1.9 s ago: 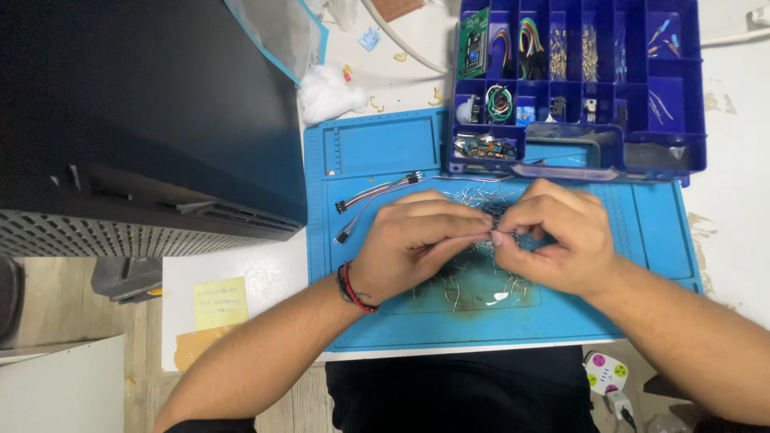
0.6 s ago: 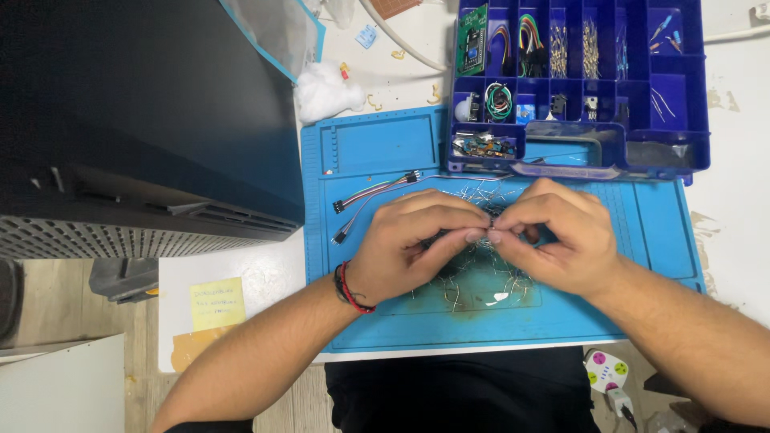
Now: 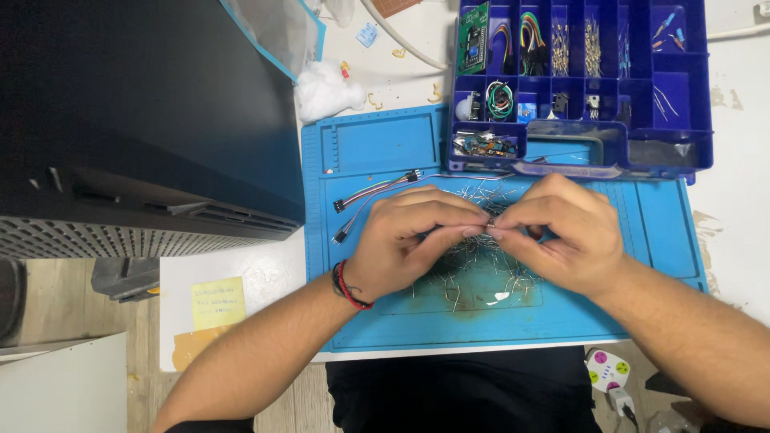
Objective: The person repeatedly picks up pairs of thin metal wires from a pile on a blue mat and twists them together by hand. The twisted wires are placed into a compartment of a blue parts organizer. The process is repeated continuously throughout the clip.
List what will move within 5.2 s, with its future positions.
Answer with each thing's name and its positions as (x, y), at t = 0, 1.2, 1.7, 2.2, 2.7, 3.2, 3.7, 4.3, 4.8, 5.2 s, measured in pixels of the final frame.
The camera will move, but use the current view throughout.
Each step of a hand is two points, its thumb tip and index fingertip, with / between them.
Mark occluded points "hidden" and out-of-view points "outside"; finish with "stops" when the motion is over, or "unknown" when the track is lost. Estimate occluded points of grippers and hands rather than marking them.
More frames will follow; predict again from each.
thin wire-lead resistor: (487, 226) (490, 226) (488, 223) (483, 222) (485, 224) (486, 225) (486, 216) (484, 216) (482, 217) (494, 206)
left hand: (477, 227)/(487, 224) (483, 231)/(493, 229) (480, 224)/(487, 222) (473, 224)/(477, 218) (475, 225)/(479, 219) (474, 226)/(478, 219) (468, 221)/(469, 216) (467, 218)/(471, 212) (471, 221)/(474, 213) (469, 213)/(473, 194)
right hand: (492, 225)/(498, 224) (492, 225)/(496, 222) (489, 220)/(495, 219) (493, 215)/(492, 218) (487, 226)/(493, 222) (488, 225)/(494, 222) (500, 215)/(500, 209) (498, 212)/(494, 211) (490, 218)/(484, 215) (496, 205)/(507, 209)

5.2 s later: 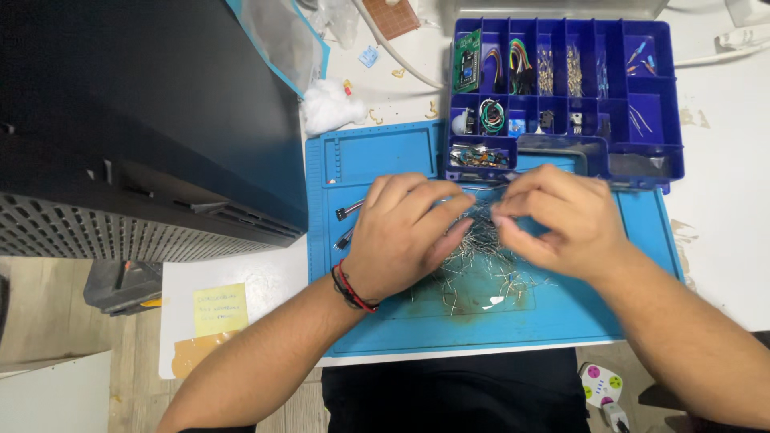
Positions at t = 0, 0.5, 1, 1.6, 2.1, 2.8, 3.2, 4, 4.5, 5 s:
left hand: (466, 218)/(470, 200) (436, 209)/(456, 189) (431, 216)/(454, 209) (474, 258)/(469, 213) (475, 260)/(464, 222) (458, 243)/(453, 233) (460, 231)/(461, 209) (470, 219)/(469, 202) (469, 219)/(471, 204) (465, 220)/(471, 215)
right hand: (491, 210)/(500, 214) (586, 73)/(577, 40) (615, 95)/(663, 85) (555, 112)/(604, 158) (509, 172)/(516, 156) (481, 214)/(486, 213) (478, 224)/(488, 213) (478, 200)/(475, 198) (473, 205)/(476, 207) (473, 211)/(476, 209)

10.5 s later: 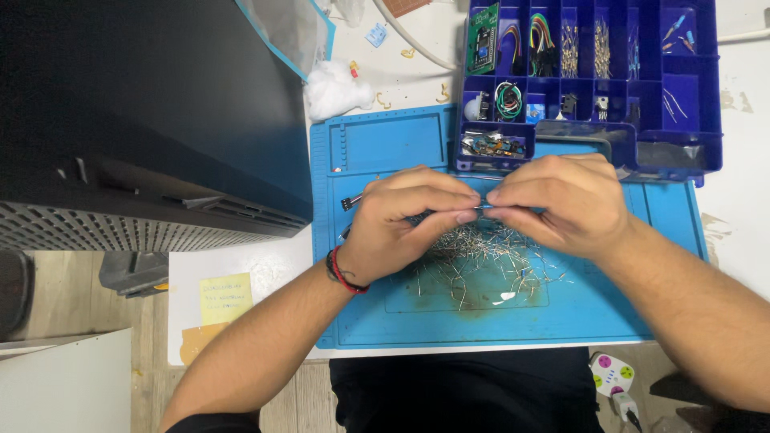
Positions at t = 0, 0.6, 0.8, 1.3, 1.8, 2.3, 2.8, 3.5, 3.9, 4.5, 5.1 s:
blue wire-lead resistor: (484, 207) (486, 209) (482, 209) (486, 177) (655, 36) hidden hidden hidden hidden hidden hidden
left hand: (473, 212)/(480, 207) (474, 213)/(478, 205) (471, 210)/(473, 208) (455, 191)/(457, 171) (472, 209)/(479, 196) (481, 244)/(497, 220) (488, 239)/(486, 232) (473, 236)/(476, 228) (471, 221)/(470, 216) (472, 211)/(472, 208) (471, 206)/(476, 201)
right hand: (488, 203)/(489, 201) (489, 204)/(496, 206) (488, 205)/(493, 210) (511, 178)/(517, 176) (674, 51)/(680, 56) (645, 45)/(663, 50) (594, 84)/(595, 87) (504, 220)/(511, 226) (501, 225)/(506, 228) (487, 209)/(498, 209) (488, 198)/(496, 201)

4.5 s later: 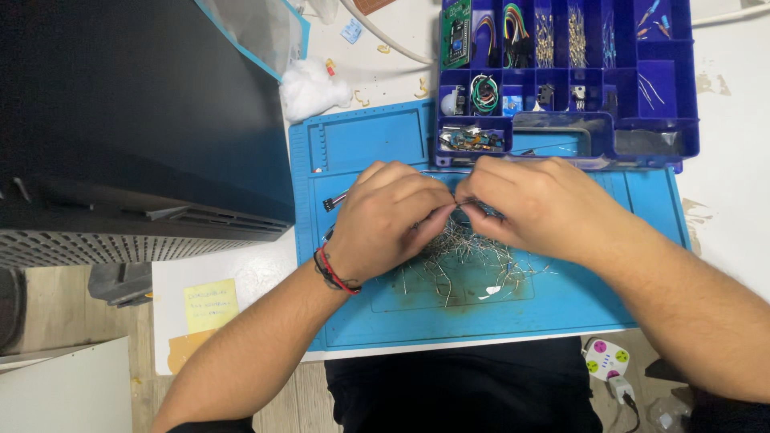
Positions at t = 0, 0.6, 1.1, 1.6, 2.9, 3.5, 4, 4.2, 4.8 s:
small wire-lead component: (457, 204) (456, 197) (532, 98) hidden hidden hidden hidden hidden hidden
left hand: (450, 207)/(450, 204) (448, 202)/(452, 197) (467, 242)/(458, 230) (466, 243)/(459, 234) (454, 236)/(452, 216) (472, 263)/(469, 233) (471, 257)/(463, 240) (472, 255)/(457, 241) (476, 238)/(464, 218)
right hand: (466, 204)/(477, 203) (466, 194)/(473, 196) (546, 96)/(553, 95) unknown

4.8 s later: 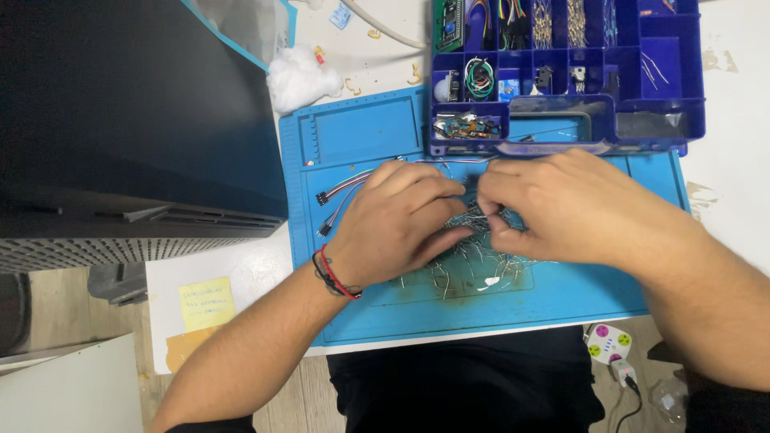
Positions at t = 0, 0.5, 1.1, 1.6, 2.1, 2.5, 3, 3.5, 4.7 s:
thin wire-lead resistor: (476, 216) (461, 203) (455, 198) (455, 203) (458, 201) stops
left hand: (473, 231)/(459, 210) (452, 203)/(440, 205) (456, 211)/(441, 194) (439, 210)/(445, 207) (450, 214)/(454, 200) (440, 208)/(452, 205) (450, 216)/(457, 199) (427, 203)/(452, 195) (440, 200)/(448, 194)
right hand: (501, 225)/(508, 221) (497, 222)/(501, 215) (468, 195)/(476, 194) (470, 205)/(472, 195) (471, 198)/(468, 193) (466, 198)/(463, 192) (462, 202)/(468, 192) stops

